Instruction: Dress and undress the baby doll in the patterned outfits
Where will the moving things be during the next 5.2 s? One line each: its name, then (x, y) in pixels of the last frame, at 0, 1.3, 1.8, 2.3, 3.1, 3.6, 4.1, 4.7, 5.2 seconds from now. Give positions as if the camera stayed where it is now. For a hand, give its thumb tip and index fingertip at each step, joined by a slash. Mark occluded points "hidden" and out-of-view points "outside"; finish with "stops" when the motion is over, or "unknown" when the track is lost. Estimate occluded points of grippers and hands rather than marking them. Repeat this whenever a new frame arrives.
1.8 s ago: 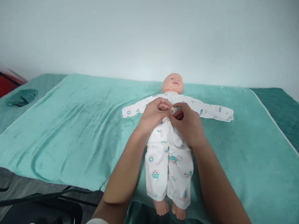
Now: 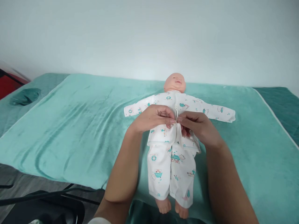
left hand: (178, 122)/(173, 122) (177, 124)/(171, 121) (173, 124)/(170, 120) (170, 126)/(170, 121) (168, 128)/(170, 124) (175, 120)/(167, 127) (169, 101)/(173, 95) (175, 104)/(182, 98) (174, 103)/(178, 103)
right hand: (176, 118)/(182, 129) (173, 126)/(175, 122) (174, 126)/(174, 122) (175, 129)/(173, 123) (174, 124)/(172, 120) (184, 112)/(184, 114) (179, 110)/(177, 99) (178, 104)/(176, 97) (181, 106)/(177, 99)

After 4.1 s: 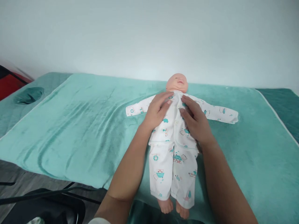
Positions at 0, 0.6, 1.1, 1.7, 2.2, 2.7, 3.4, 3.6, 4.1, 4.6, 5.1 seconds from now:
white patterned baby shirt: (175, 117) (176, 118) (176, 117) (175, 119) (176, 118) (177, 118) (178, 125) stops
white patterned baby pants: (173, 169) (173, 169) (173, 169) (173, 169) (173, 169) (173, 169) (174, 176) (175, 172) (176, 173) (174, 170) (176, 171)
left hand: (171, 101)/(176, 95) (178, 104)/(184, 98) (177, 103)/(180, 103) (158, 102)/(161, 95) (129, 116)/(129, 105) (128, 115)/(128, 104) (163, 203)/(164, 187) (175, 208)/(175, 194) (169, 204)/(168, 197) (165, 202)/(164, 191) (160, 206)/(163, 202)
right hand: (181, 110)/(179, 99) (180, 105)/(178, 97) (183, 106)/(179, 99) (189, 105)/(187, 97) (222, 126)/(229, 117) (221, 128)/(228, 117) (195, 222)/(198, 205) (184, 216)/(185, 202) outside/(196, 223) (178, 212)/(174, 208) (172, 214)/(168, 214)

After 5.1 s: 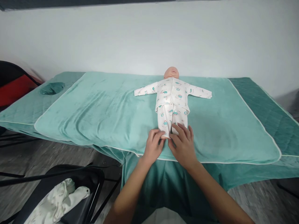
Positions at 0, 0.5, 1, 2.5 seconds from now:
left hand: (164, 138)/(166, 133) (165, 139)/(164, 134) (162, 140)/(160, 135) (160, 107)/(162, 103)
right hand: (171, 138)/(168, 137) (179, 136)/(180, 136) (180, 142)/(179, 138) (173, 104)/(171, 107)

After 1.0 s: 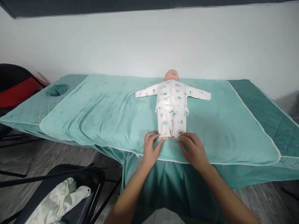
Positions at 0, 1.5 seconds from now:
left hand: (161, 140)/(160, 135) (160, 108)/(162, 104)
right hand: (180, 142)/(178, 138) (173, 105)/(171, 108)

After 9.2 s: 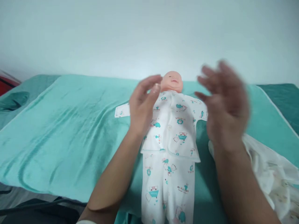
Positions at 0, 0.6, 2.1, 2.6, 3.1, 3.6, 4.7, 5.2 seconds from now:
left hand: (158, 84)/(160, 78) (168, 97)/(175, 94) (167, 98)/(175, 93) (167, 98)/(176, 96) (169, 100)/(176, 96) (168, 115)/(173, 109) (172, 111)/(173, 111) (170, 124)/(168, 127)
right hand: (197, 99)/(203, 74) (176, 103)/(173, 98) (175, 104)/(170, 98) (176, 104)/(175, 93) (176, 105)/(174, 96) (179, 120)/(175, 114) (178, 119)/(173, 113) (180, 122)/(176, 130)

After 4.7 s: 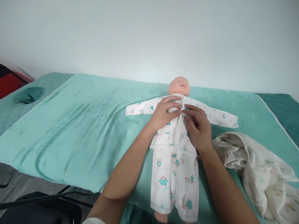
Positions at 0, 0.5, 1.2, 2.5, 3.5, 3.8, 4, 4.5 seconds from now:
white patterned baby shirt: (178, 123) (179, 123) (178, 122) (181, 117) (178, 116) stops
left hand: (182, 110)/(182, 111) (180, 121)/(179, 124) (179, 127)/(176, 128) (148, 100)/(145, 104) (148, 103)/(149, 103) (157, 106)/(163, 97) (153, 105)/(159, 98) (152, 106)/(157, 98)
right hand: (187, 117)/(183, 112) (190, 120)/(185, 127) (183, 124)/(181, 127) (219, 112)/(219, 115) (204, 114)/(204, 106) (200, 103)/(196, 99) (205, 101)/(204, 98) (197, 103)/(191, 102)

